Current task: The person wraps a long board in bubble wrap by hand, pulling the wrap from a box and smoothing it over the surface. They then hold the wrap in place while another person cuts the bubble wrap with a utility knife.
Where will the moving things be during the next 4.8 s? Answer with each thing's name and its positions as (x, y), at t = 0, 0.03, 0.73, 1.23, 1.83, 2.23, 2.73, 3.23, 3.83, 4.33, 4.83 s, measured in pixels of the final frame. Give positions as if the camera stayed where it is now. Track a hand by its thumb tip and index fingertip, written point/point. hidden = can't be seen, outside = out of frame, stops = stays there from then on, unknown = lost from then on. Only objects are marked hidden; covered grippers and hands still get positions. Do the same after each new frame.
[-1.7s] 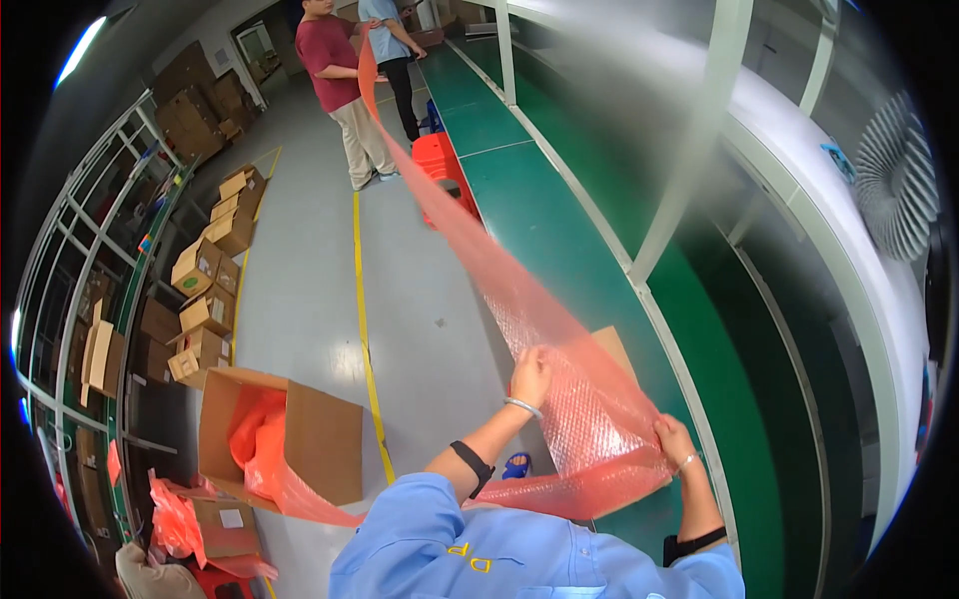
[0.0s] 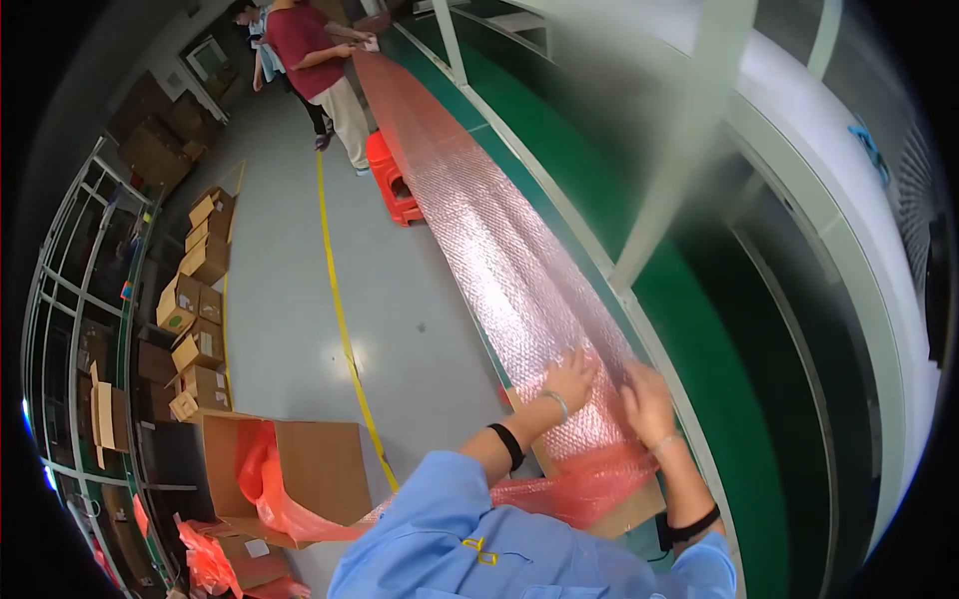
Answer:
long pink bubble wrap strip: (547, 337) (548, 335) (493, 264) (497, 292) (501, 328) (513, 333) (525, 363) (535, 371) (542, 368) (520, 349) (513, 342)
left hand: (587, 387)/(591, 357) (588, 388)/(593, 359) (530, 309)/(528, 282) (513, 266)/(509, 241) (478, 365)/(473, 348) (449, 431)/(455, 418) (568, 458)/(572, 445) (591, 448)/(594, 441) (561, 416)/(568, 381) (550, 397)/(558, 367) (476, 347)/(482, 344)
right hand: (635, 392)/(639, 372) (619, 382)/(620, 358) (559, 303)/(561, 281) (557, 315)/(552, 301) (561, 289)/(553, 291) (558, 286)/(554, 291) (572, 374)/(577, 339) (599, 382)/(603, 357) (615, 407)/(621, 397) (523, 439)/(514, 443) (500, 475)/(484, 471)

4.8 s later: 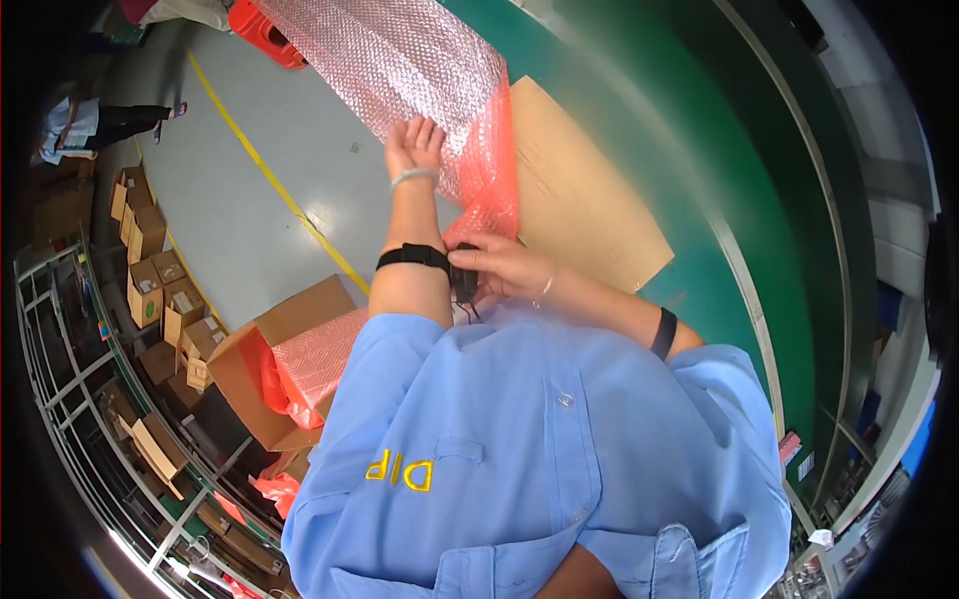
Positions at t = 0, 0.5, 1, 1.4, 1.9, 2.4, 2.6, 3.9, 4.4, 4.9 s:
long pink bubble wrap strip: (435, 105) (434, 100) (438, 94) (424, 87) (436, 97) (446, 107) (445, 105) (434, 84) (444, 87) (446, 94)
left hand: (392, 124)/(402, 122) (472, 127)/(472, 111) (489, 140)/(488, 113) (502, 163)/(488, 129) (518, 158)/(497, 121) (509, 164)/(491, 118) unknown
right hand: (457, 250)/(441, 254) (449, 257)/(455, 251) (474, 241)/(473, 229) (476, 130)/(472, 124) (499, 127)/(498, 123) (449, 256)/(451, 246) (451, 256)/(453, 242) (438, 223)/(438, 218) (422, 219)/(425, 212) (456, 231)/(441, 214)

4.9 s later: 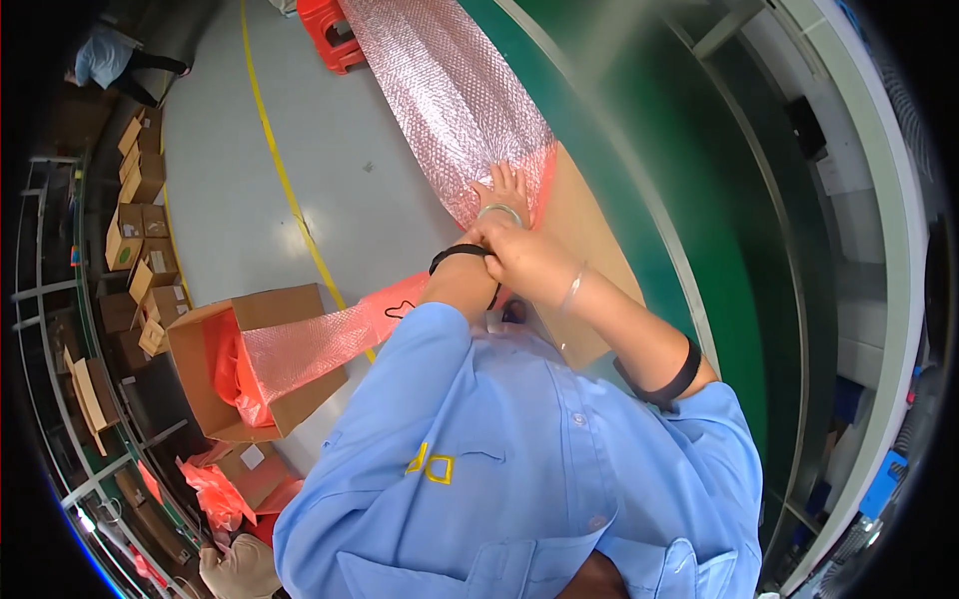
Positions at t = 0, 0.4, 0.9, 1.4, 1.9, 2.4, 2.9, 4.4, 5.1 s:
long pink bubble wrap strip: (490, 143) (491, 148) (497, 151) (491, 149) (485, 147) (488, 148) (492, 146) (479, 162) (498, 190)
right hand: (490, 257)/(480, 240) (506, 239)/(502, 222) (532, 262)/(537, 251) (524, 252)/(514, 253) (491, 218)/(494, 212) (499, 279)/(493, 271) (506, 270)/(512, 263) (527, 204)/(518, 191) (526, 191)/(519, 183)

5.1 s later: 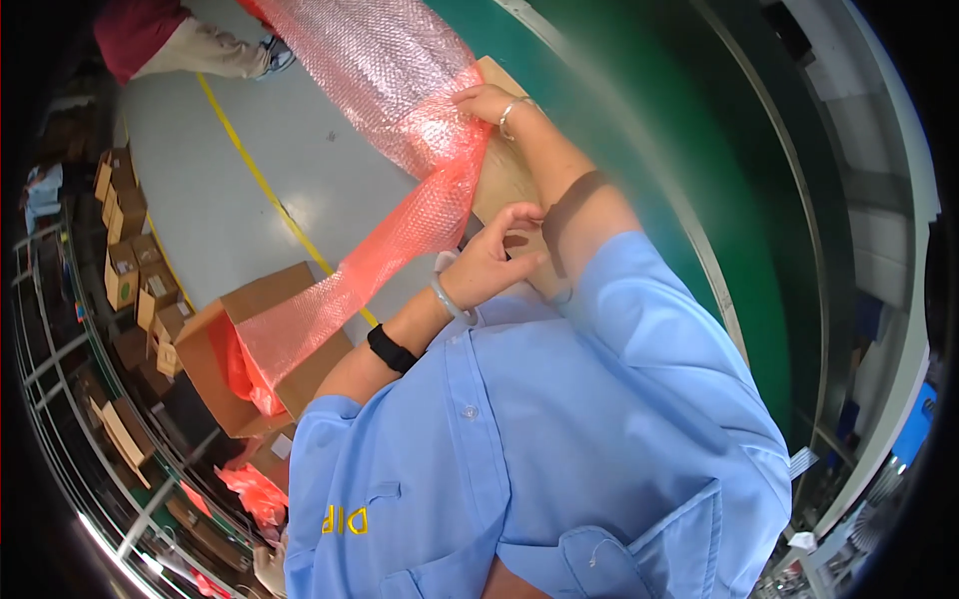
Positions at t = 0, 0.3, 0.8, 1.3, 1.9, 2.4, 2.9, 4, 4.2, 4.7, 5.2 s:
long pink bubble wrap strip: (427, 120) (429, 126) (421, 119) (404, 110) (415, 77) (423, 86) (408, 111) (419, 105) (418, 110) (414, 112) (425, 112)
left hand: (544, 254)/(545, 224) (545, 245)/(542, 210) (540, 208)/(539, 181) (519, 175)/(517, 157) (581, 133)/(597, 116) (503, 171)/(510, 169) (497, 210)/(497, 189) (487, 191)/(489, 187) (500, 197)/(493, 197) (483, 188)/(482, 175) (488, 204)/(507, 206)

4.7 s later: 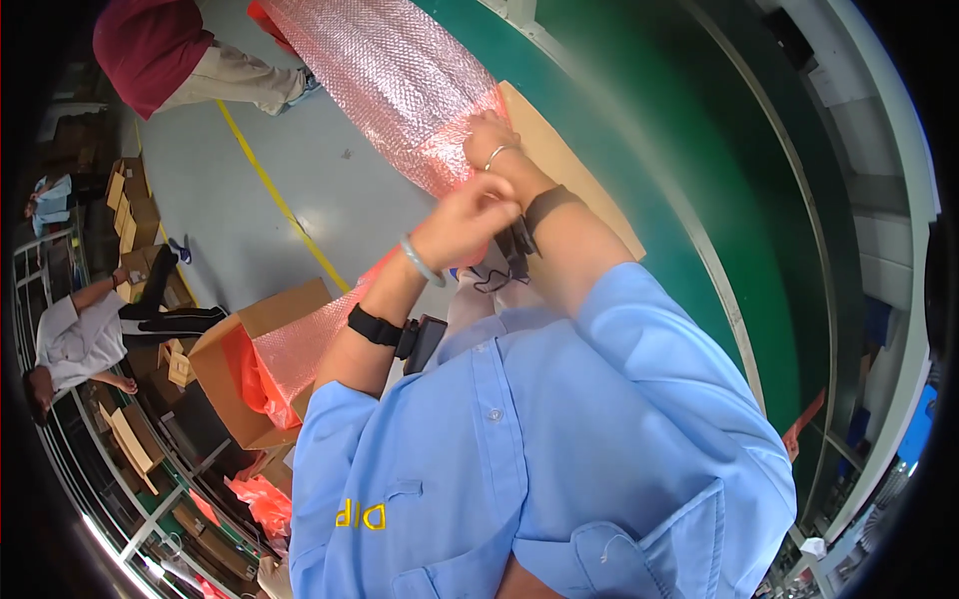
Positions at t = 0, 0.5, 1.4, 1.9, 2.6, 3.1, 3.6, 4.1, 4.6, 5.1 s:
long pink bubble wrap strip: (437, 132) (448, 132) (439, 121) (442, 120) (475, 157) (494, 169) (474, 159) (467, 159) (477, 161) (490, 170)
left hand: (511, 213)/(509, 200) (514, 227)/(531, 229) (508, 205)/(505, 188) (522, 209)/(513, 190) (517, 271)/(511, 244) (565, 246)/(566, 220) (477, 216)/(475, 224) (482, 221)/(475, 229) (470, 228)/(467, 233) (492, 257)/(491, 261)
right hand: (474, 139)/(475, 121) (477, 129)/(478, 118) (504, 136)/(519, 107) (505, 133)/(516, 111) (530, 124)/(531, 121) (559, 166)/(562, 165) (547, 171)/(540, 170) (549, 204)/(548, 202) (568, 180)/(558, 177) (570, 178)/(564, 181)

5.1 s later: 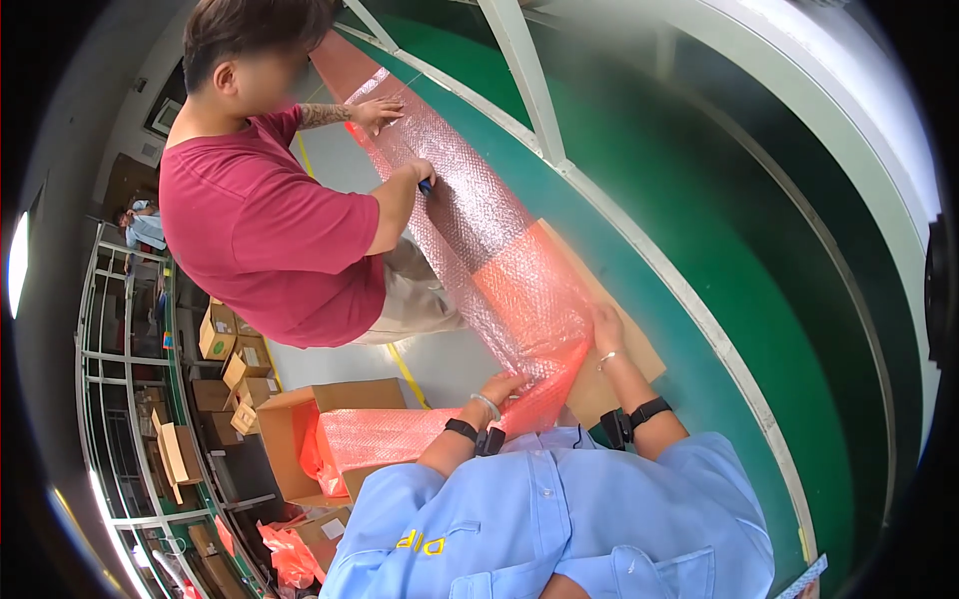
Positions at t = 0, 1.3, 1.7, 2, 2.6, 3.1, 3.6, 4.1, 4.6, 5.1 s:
long pink bubble wrap strip: (527, 299) (562, 360) (583, 366) (564, 369) (552, 352) (555, 342) (542, 328) (544, 328) (549, 357) (584, 386)
left hand: (527, 374)/(528, 377) (484, 542)/(488, 533) (627, 511)/(631, 501) (543, 441)/(535, 428) (582, 437)/(576, 421) (569, 406)/(555, 385) (554, 387)/(542, 383) (567, 393)/(557, 388) (557, 397)/(547, 392) (500, 541)/(494, 521)
right hand: (596, 304)/(592, 307) (607, 287)/(606, 286) (614, 285)/(615, 285) (581, 291)/(584, 288) (579, 348)/(573, 332) (609, 365)/(601, 362) (595, 349)/(615, 326) (568, 366)/(589, 322) (611, 387)/(615, 380) (628, 363)/(625, 359)

